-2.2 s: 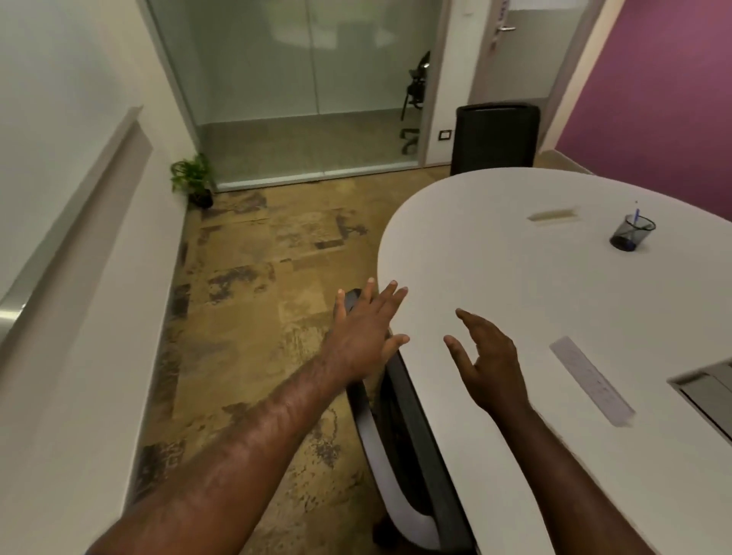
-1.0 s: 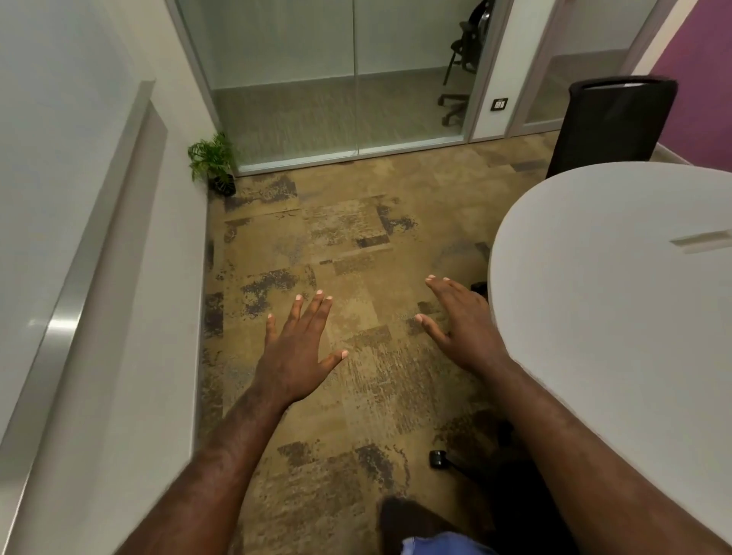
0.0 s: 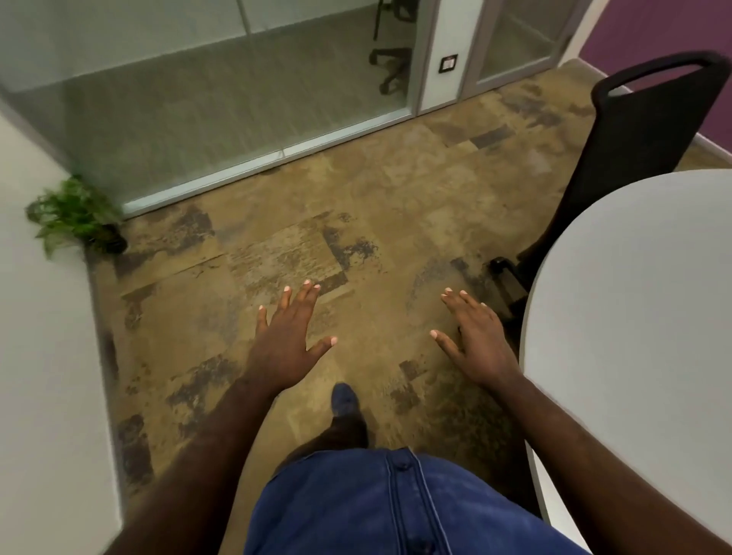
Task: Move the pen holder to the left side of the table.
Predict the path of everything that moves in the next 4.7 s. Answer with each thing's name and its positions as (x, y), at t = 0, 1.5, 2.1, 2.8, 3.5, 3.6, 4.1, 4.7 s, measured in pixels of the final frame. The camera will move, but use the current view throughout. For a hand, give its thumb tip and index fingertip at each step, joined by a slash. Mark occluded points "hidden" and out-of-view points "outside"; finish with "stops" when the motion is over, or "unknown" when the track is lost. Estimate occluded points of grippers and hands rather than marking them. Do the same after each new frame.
left hand: (335, 328)/(314, 276) (503, 46)/(511, 24) (598, 33)/(618, 14) outside outside outside outside outside
right hand: (436, 326)/(446, 289) (531, 57)/(545, 50) (626, 53)/(648, 46) outside outside outside outside outside

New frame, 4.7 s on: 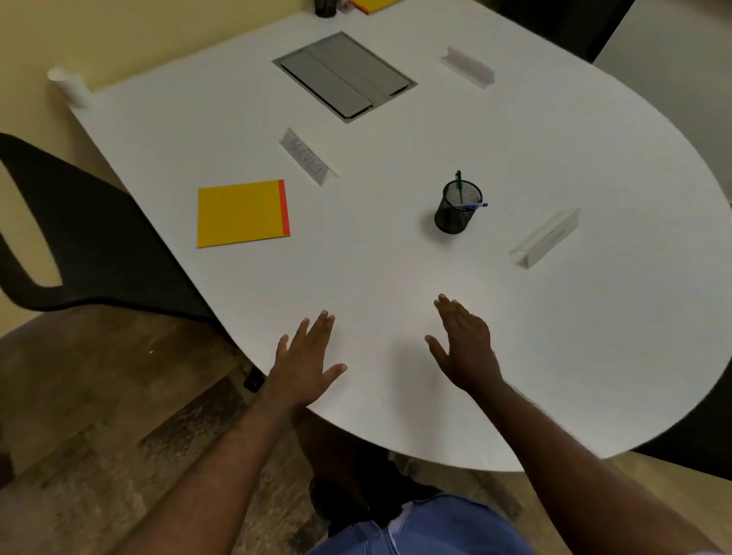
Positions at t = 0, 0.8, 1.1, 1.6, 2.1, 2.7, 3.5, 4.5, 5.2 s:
black mesh pen holder with pens: (457, 207) (457, 207) (459, 204) (451, 208) (325, 292) outside outside outside (43, 53)
left hand: (344, 362)/(326, 315) (381, 320)/(373, 268) (381, 321)/(373, 269) (377, 314)/(368, 270) (297, 358)/(267, 313) (0, 500)/outside outside outside (25, 68)/(37, 38)
right hand: (431, 338)/(439, 302) (445, 228)/(487, 218) (440, 214)/(475, 201) (432, 218)/(456, 202) (317, 312)/(328, 265) outside outside outside (1, 44)/(53, 40)

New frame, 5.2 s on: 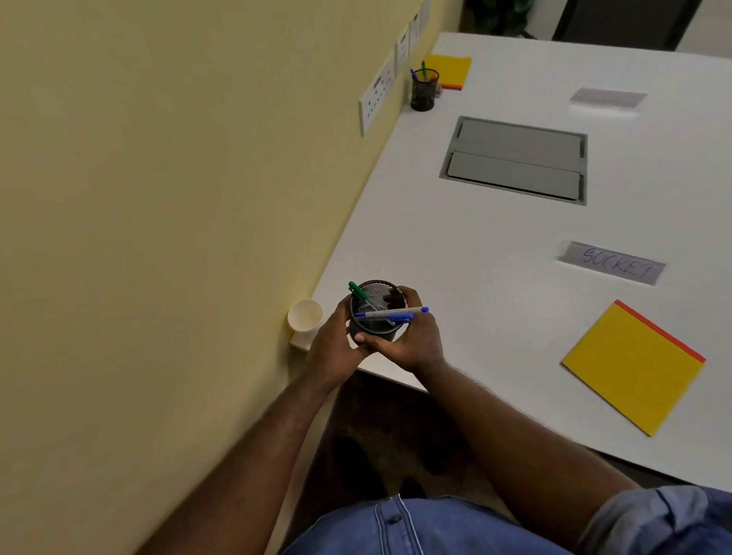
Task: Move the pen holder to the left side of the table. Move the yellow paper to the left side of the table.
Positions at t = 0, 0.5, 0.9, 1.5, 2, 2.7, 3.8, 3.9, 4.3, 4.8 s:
black mesh pen holder with pens: (376, 311) (394, 263) (399, 234) (406, 198) (386, 174) (380, 177) stops
left hand: (384, 345)/(369, 298) (392, 287)/(382, 246) (392, 254)/(375, 222) (377, 272)/(376, 234) (379, 273)/(375, 234) (378, 273)/(375, 234) (484, 280)/(479, 256) (503, 285)/(499, 262) (588, 321)/(578, 306) (607, 332)/(587, 337)
right hand: (357, 334)/(388, 289) (372, 270)/(404, 242) (382, 235)/(409, 214) (392, 196)/(413, 179) (375, 171)/(394, 158) (374, 187)/(403, 170) (572, 299)/(609, 303) (586, 306)/(624, 313) (641, 371)/(690, 405) (641, 388)/(667, 415)

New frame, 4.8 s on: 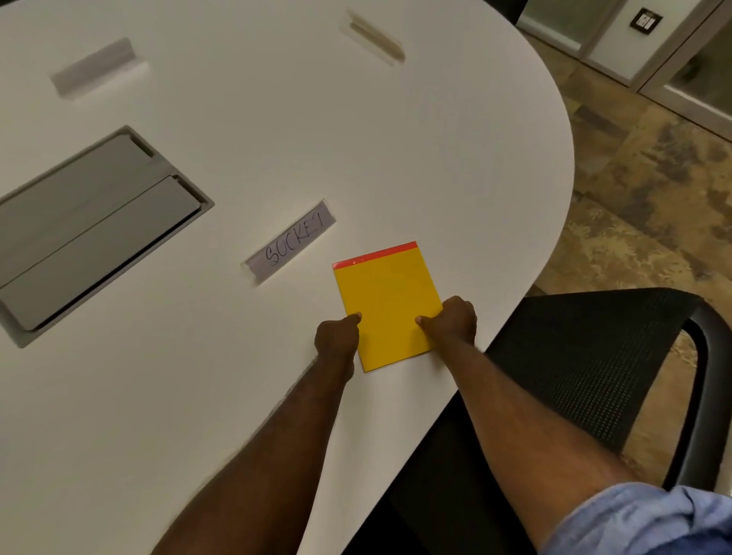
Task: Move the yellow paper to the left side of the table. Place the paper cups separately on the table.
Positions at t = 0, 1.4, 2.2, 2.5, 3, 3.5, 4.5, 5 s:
yellow paper pad with red strip: (390, 306) (154, 461) (63, 517) (54, 526) (43, 535) stops
left hand: (359, 313)/(354, 327) outside outside outside outside outside outside outside
right hand: (417, 317)/(445, 311) (185, 438)/(173, 437) (102, 490)/(99, 483) (90, 500)/(102, 491) (117, 506)/(120, 493) outside outside outside

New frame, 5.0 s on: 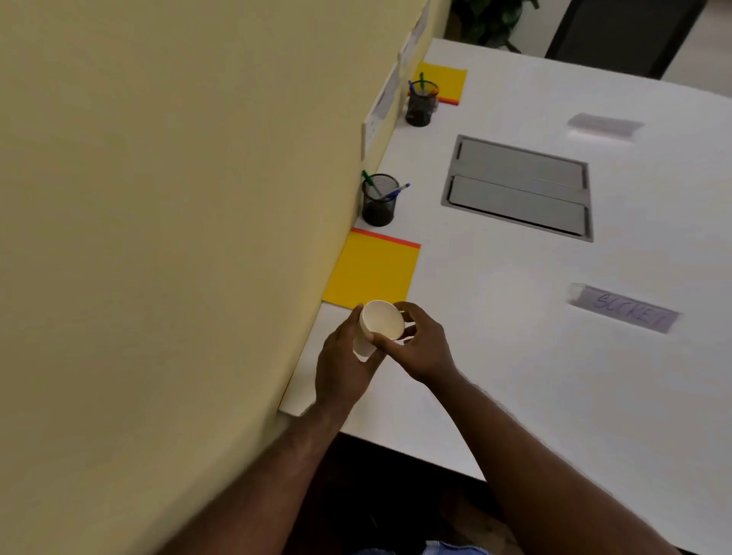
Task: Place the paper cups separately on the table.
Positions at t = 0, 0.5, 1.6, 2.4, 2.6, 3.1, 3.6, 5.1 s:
white paper cup: (381, 323) (426, 276) (563, 279) stops
white paper cup: hidden hidden (451, 274) (458, 280) (482, 288) (636, 372) outside hidden
left hand: (388, 346)/(358, 304) (430, 300)/(408, 259) (456, 294)/(442, 256) (465, 303)/(449, 262) (488, 313)/(472, 268) (624, 409)/(625, 338) outside unknown
right hand: (369, 333)/(391, 306) (419, 278)/(432, 266) (548, 272)/(574, 280) (552, 276)/(591, 282) (530, 284)/(546, 283) (613, 382)/(663, 364) outside unknown

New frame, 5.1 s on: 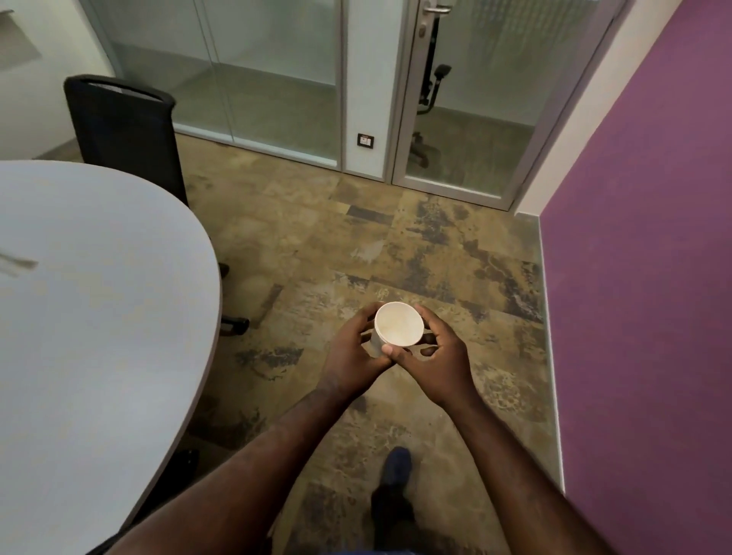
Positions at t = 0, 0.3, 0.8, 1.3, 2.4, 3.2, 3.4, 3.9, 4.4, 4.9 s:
white paper cup: (398, 325) (372, 258) (274, 220) (134, 195) (23, 258) (26, 260) (26, 260) (26, 260) hidden hidden
white paper cup: hidden hidden hidden (147, 238) (60, 263) (99, 220) (139, 196) (239, 136) (267, 101) (226, 70)
left hand: (406, 352)/(389, 306) (380, 274)/(360, 245) (289, 232)/(263, 216) (165, 233)/(128, 229) (86, 255)/(34, 270) (124, 217)/(73, 220) (160, 197)/(116, 193) (252, 142)/(230, 131) (275, 108)/(259, 96) (231, 73)/(218, 65)
right hand: (385, 349)/(413, 306) (365, 270)/(374, 239) (274, 229)/(273, 206) (133, 199)/(128, 185) (28, 263)/(12, 253) (100, 199)/(87, 199) (151, 184)/(128, 184) (243, 132)/(236, 129) (268, 102)/(264, 100) (224, 70)/(224, 67)

